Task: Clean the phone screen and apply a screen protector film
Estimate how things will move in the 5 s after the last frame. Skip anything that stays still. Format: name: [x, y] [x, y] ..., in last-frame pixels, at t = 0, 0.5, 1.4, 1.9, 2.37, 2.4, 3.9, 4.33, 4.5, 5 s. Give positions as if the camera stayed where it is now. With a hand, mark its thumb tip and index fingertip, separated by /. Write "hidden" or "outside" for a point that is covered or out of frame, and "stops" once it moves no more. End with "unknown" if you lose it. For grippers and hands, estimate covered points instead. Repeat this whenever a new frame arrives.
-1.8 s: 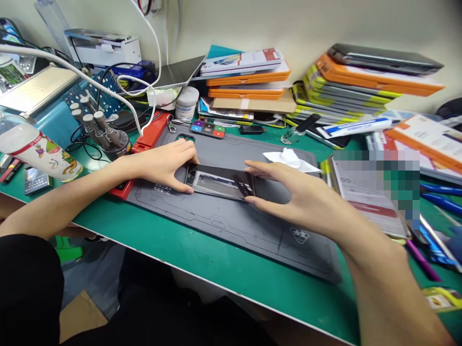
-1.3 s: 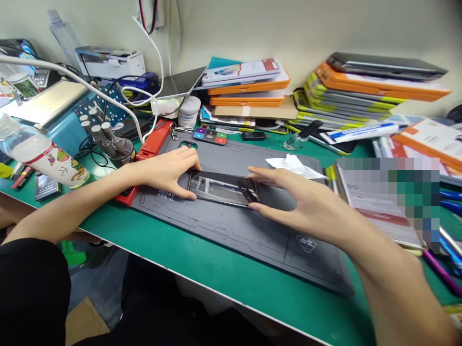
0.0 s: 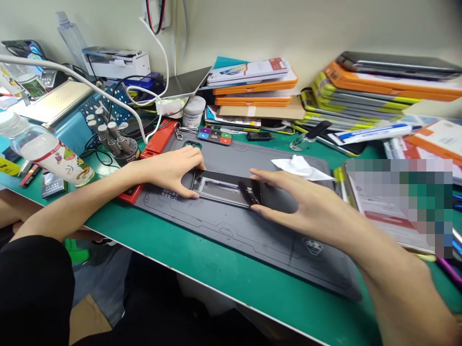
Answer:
black smartphone: [226, 188] [225, 188] [225, 189] [225, 188] [225, 187] [225, 187] [227, 172] stops
left hand: [198, 199]/[199, 175] [196, 196]/[199, 174] [197, 198]/[200, 176] [198, 199]/[197, 174] [199, 198]/[197, 172] [199, 198]/[198, 172] [196, 180]/[203, 153] [196, 179]/[203, 154] [195, 179]/[203, 153] [197, 183]/[211, 153]
right hand: [254, 202]/[247, 171] [252, 202]/[247, 173] [253, 203]/[245, 175] [252, 203]/[246, 175] [252, 203]/[245, 174] [252, 203]/[245, 174] [255, 191]/[256, 153] [256, 191]/[257, 152] [255, 190]/[255, 151] [252, 190]/[254, 150]

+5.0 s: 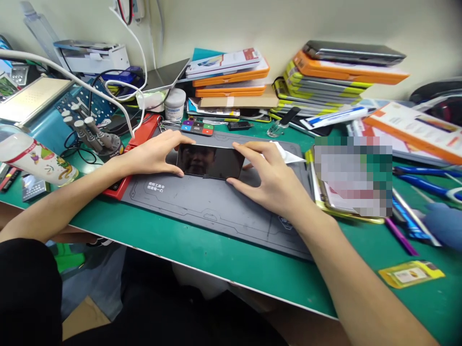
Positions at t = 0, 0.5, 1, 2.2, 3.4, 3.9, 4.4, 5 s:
white cleaning cloth: [284, 154] [284, 154] [284, 154] [265, 153] [228, 177] [226, 174] [228, 166] [219, 173]
left hand: [182, 176]/[193, 146] [183, 176]/[191, 147] [184, 168]/[189, 147] [184, 161]/[190, 149] [183, 160]/[189, 154] [163, 148]/[178, 153] [162, 150]/[162, 160] [163, 152]/[164, 162]
right hand: [232, 178]/[229, 140] [233, 178]/[227, 143] [232, 175]/[227, 145] [268, 154]/[265, 161] [235, 176]/[235, 191] [232, 179]/[229, 190] [235, 172]/[229, 182] [224, 180]/[219, 190]

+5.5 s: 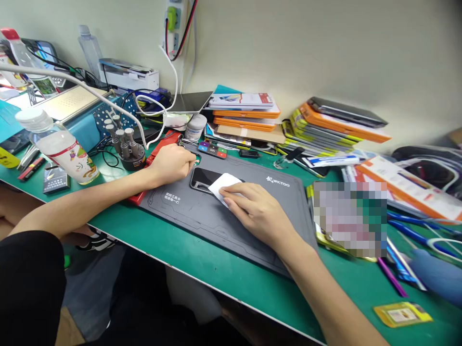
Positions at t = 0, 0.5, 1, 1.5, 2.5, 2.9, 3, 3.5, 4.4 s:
white cleaning cloth: [224, 186] [242, 190] [241, 187] [244, 190] [246, 187] [245, 187] [239, 184] [244, 187] [205, 169]
right hand: [226, 199]/[218, 198] [249, 197]/[240, 200] [248, 194]/[239, 199] [248, 194]/[240, 201] [253, 189]/[242, 194] [248, 192]/[238, 199] [244, 193]/[232, 196] [248, 190]/[240, 198] [210, 179]/[203, 183]

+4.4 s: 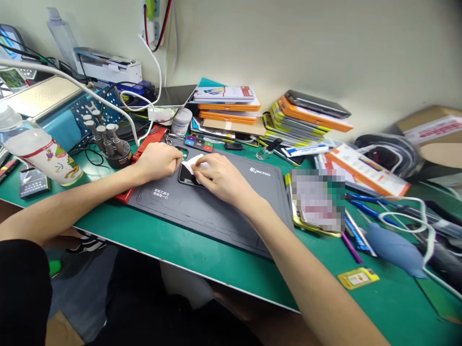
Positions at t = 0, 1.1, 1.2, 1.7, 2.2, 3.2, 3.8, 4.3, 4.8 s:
white cleaning cloth: [193, 163] [200, 166] [192, 165] [223, 172] [224, 170] [206, 177] [214, 175] [235, 176] [239, 169]
left hand: [172, 163]/[172, 171] [171, 164]/[171, 172] [171, 164]/[171, 172] [172, 164]/[169, 172] [171, 162]/[169, 170] [173, 164]/[173, 172] [173, 162]/[172, 170] [190, 180]/[194, 168] [188, 179]/[188, 173]
right hand: [197, 173]/[191, 177] [202, 176]/[196, 179] [194, 174]/[188, 178] [231, 180]/[221, 183] [233, 178]/[221, 180] [197, 208]/[191, 181] [217, 193]/[207, 177] [237, 183]/[225, 178] [247, 172]/[240, 166]

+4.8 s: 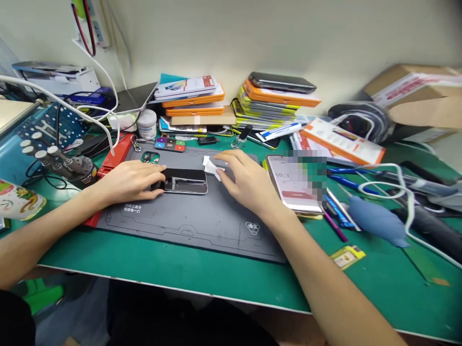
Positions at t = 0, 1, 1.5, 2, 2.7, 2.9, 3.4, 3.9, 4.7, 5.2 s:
right hand: [218, 170]/[211, 164] [208, 192]/[203, 195] [207, 193]/[203, 196] [207, 192]/[202, 194] [207, 190]/[204, 192] [208, 191]/[205, 192] [209, 190]/[205, 192] [209, 190]/[206, 192] [210, 189]/[207, 193] [210, 189]/[201, 181]

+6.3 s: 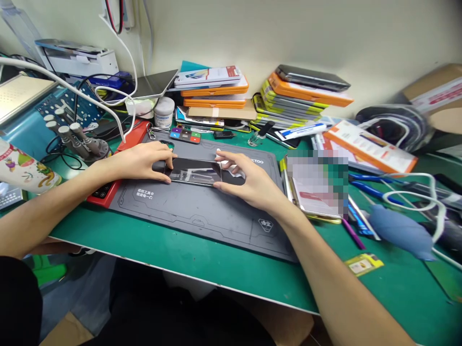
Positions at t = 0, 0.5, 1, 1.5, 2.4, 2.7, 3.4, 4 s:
left hand: [171, 181]/[169, 171] [172, 181]/[169, 169] [171, 181]/[172, 166] [170, 180]/[175, 161] [168, 181]/[177, 157] [167, 181]/[178, 157] [167, 182]/[178, 153] [170, 182]/[183, 157]

